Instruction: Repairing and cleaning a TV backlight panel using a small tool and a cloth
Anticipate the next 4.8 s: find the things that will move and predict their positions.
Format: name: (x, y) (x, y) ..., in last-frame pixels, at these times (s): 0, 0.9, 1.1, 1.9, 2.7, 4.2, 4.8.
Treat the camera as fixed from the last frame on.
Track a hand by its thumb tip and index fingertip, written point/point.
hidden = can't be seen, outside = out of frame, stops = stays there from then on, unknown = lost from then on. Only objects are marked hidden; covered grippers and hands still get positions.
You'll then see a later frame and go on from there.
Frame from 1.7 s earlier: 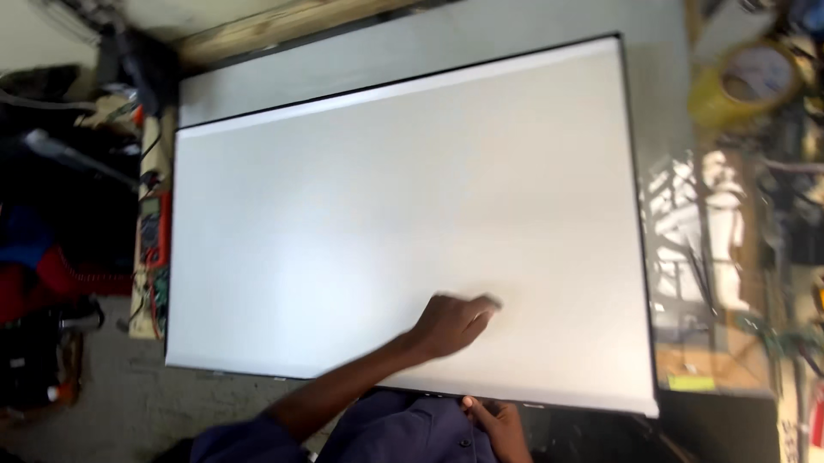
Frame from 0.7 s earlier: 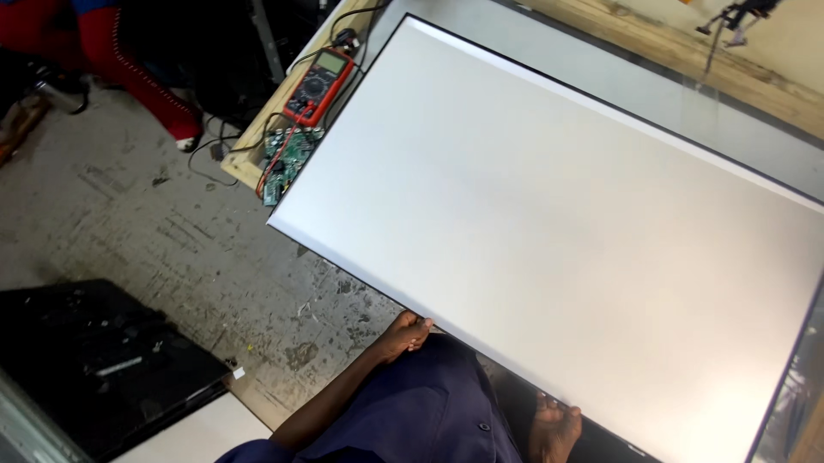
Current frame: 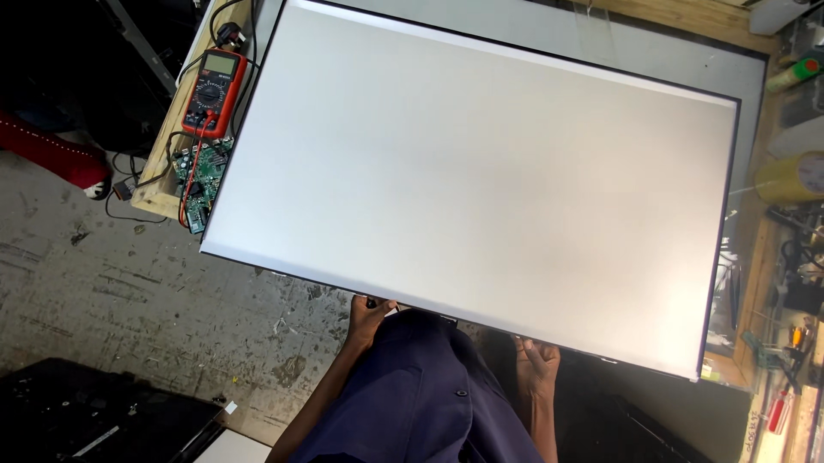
white TV backlight panel: (479, 184) (484, 177) (461, 163) (590, 266) stops
black tweezers: hidden hidden hidden hidden (703, 429) (708, 426) (706, 409)
left hand: (397, 300)/(376, 312) (386, 281)/(383, 292) (376, 279)/(376, 295) (498, 340)/(482, 355) (672, 399)/(672, 398) (670, 399)/(673, 402) (675, 371)/(675, 371)
right hand: (524, 340)/(547, 365) (529, 325)/(531, 330) (524, 321)/(524, 325) (763, 308)/(777, 311) (707, 438)/(700, 437) (707, 422)/(693, 416) (699, 394)/(691, 393)

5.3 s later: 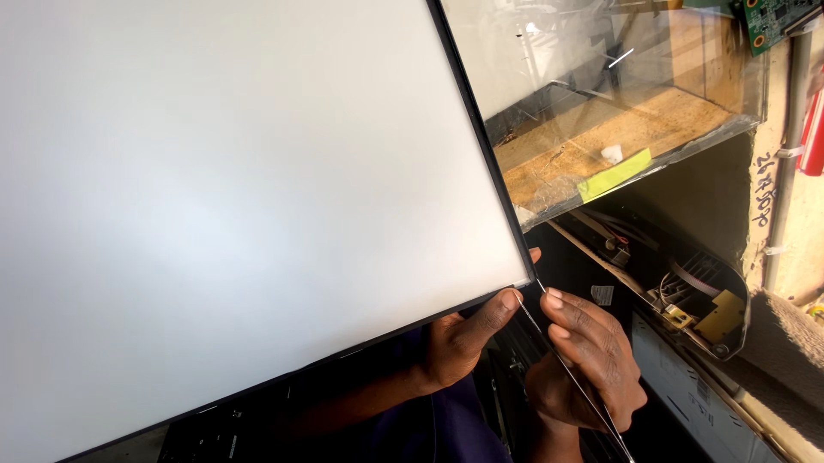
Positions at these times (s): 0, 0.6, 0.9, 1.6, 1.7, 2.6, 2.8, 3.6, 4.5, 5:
white TV backlight panel: (232, 180) (233, 182) (233, 180) (231, 179) (231, 180) (223, 185) (218, 185) (221, 186) (218, 186) (197, 187)
black tweezers: (586, 386) (617, 371) (621, 361) (608, 379) (614, 379) (640, 338) (636, 328) (605, 378) (636, 340) (627, 324)
right hand: (571, 344)/(554, 331) (592, 338)/(571, 321) (595, 326)/(577, 319) (587, 345)/(564, 326) (592, 344)/(567, 323) (604, 312)/(584, 304) (602, 307)/(578, 300) (586, 346)/(567, 331) (605, 320)/(582, 310) (603, 307)/(594, 309)

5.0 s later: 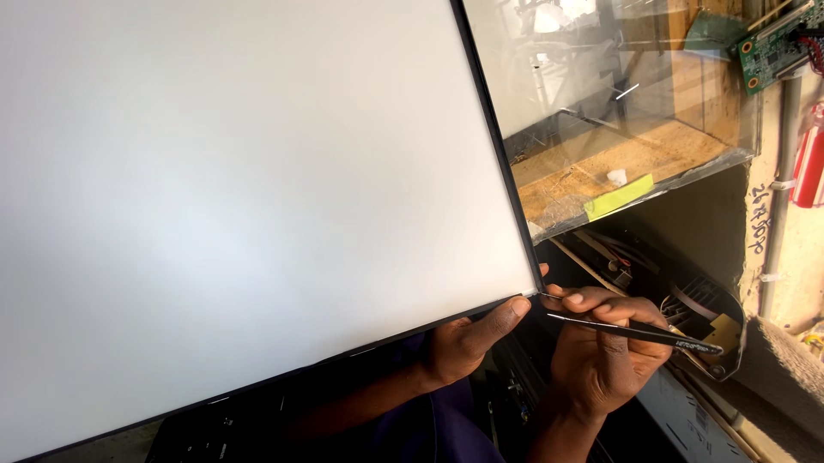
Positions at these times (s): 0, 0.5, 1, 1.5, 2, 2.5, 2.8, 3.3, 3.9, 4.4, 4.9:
white TV backlight panel: (238, 183) (260, 183) (265, 187) (268, 190) (272, 194) (269, 194) (270, 192) (264, 190) (262, 192) (258, 186) (251, 182)
black tweezers: (633, 333) (615, 375) (606, 376) (609, 369) (606, 370) (598, 370) (598, 366) (595, 358) (597, 355) (599, 371) (596, 370)
right hand: (611, 316)/(602, 318) (600, 349)/(585, 340) (589, 344)/(573, 340) (591, 344)/(581, 343) (590, 348)/(581, 344) (582, 342)/(577, 341) (583, 339)/(578, 338) (580, 342)/(580, 335) (584, 354)/(588, 336) (586, 349)/(580, 343) (580, 342)/(574, 339)

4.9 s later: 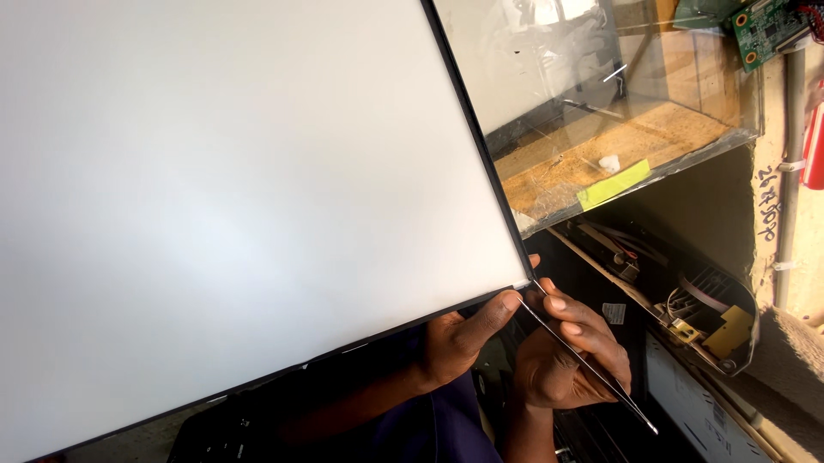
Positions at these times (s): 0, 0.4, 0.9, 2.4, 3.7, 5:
white TV backlight panel: (229, 180) (177, 190) (177, 190) (223, 173) (229, 173) (237, 176)
black tweezers: (590, 364) (614, 357) (617, 354) (579, 374) (606, 348) (576, 358)
left hand: (514, 296)/(533, 270) (516, 346)/(516, 337) (528, 290)/(522, 286) (469, 305)/(477, 278) (471, 305)/(490, 284) (468, 306)/(479, 279)
right hand: (574, 335)/(568, 332) (599, 344)/(601, 329) (602, 336)/(603, 328) (568, 339)/(552, 310) (587, 315)/(568, 302) (572, 335)/(559, 316)

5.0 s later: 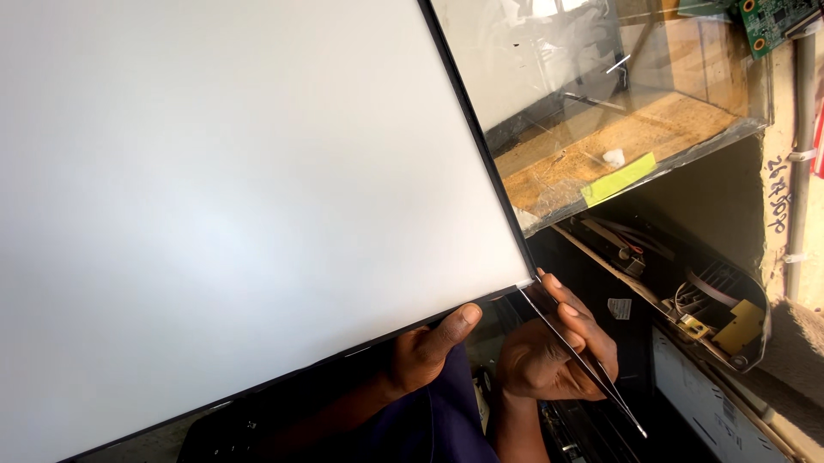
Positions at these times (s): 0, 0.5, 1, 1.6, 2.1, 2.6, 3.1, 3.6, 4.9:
white TV backlight panel: (229, 180) (227, 180) (224, 179) (72, 146) stops
black tweezers: (586, 360) (588, 349) (593, 340) (601, 356) (610, 344) (608, 340) (618, 353) (679, 395) (619, 334)
thin black adhesive strip: hidden hidden hidden hidden hidden hidden (529, 279) (526, 270) (488, 243)
left hand: (472, 308)/(483, 279) (475, 308)/(497, 289) (472, 310)/(486, 285) (492, 388)/(498, 386) (540, 284)/(532, 296) (528, 281)/(525, 314) (508, 286)/(514, 291) (506, 300)/(509, 304) (467, 280)/(471, 280)
right hand: (581, 336)/(567, 317) (580, 324)/(562, 308) (584, 322)/(566, 307) (591, 332)/(567, 310) (597, 322)/(571, 304) (598, 323)/(573, 304) (609, 340)/(584, 314) (625, 367)/(646, 341) (552, 320)/(544, 339)

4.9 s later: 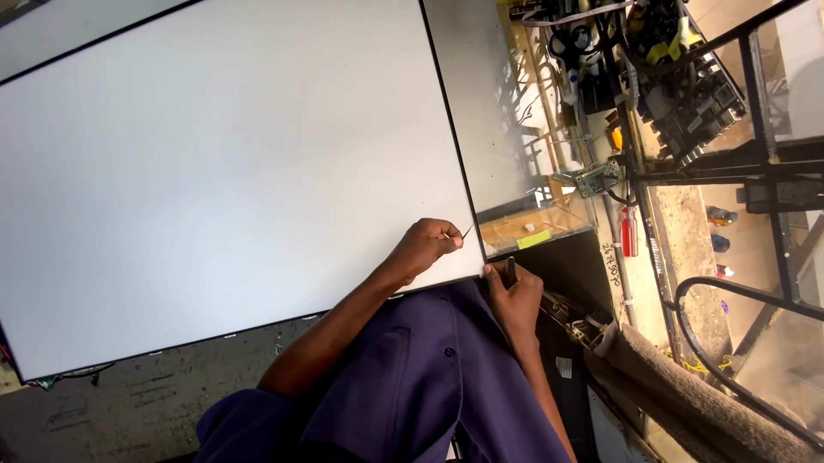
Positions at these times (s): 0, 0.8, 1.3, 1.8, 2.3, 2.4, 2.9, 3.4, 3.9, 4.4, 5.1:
black tweezers: (511, 271) (503, 276) (423, 50) (430, 35) (330, 309) (337, 315) (344, 317) hidden hidden hidden hidden
thin black adhesive strip: (469, 229) (369, 173) (412, 163) (414, 145) (311, 245) (301, 257) (284, 351) outside outside outside outside
left hand: (459, 241)/(461, 244) (382, 270)/(380, 271) (415, 282)/(409, 285) (386, 292)/(387, 296) (290, 270)/(302, 261) (277, 283)/(280, 279) (218, 395)/(240, 423) outside outside outside outside
right hand: (487, 262)/(485, 272) (483, 269)/(488, 272) (392, 53)/(390, 76) (389, 56)/(390, 84) (327, 317)/(325, 317) (326, 322)/(334, 320) (338, 328)/(336, 318) outside outside outside outside

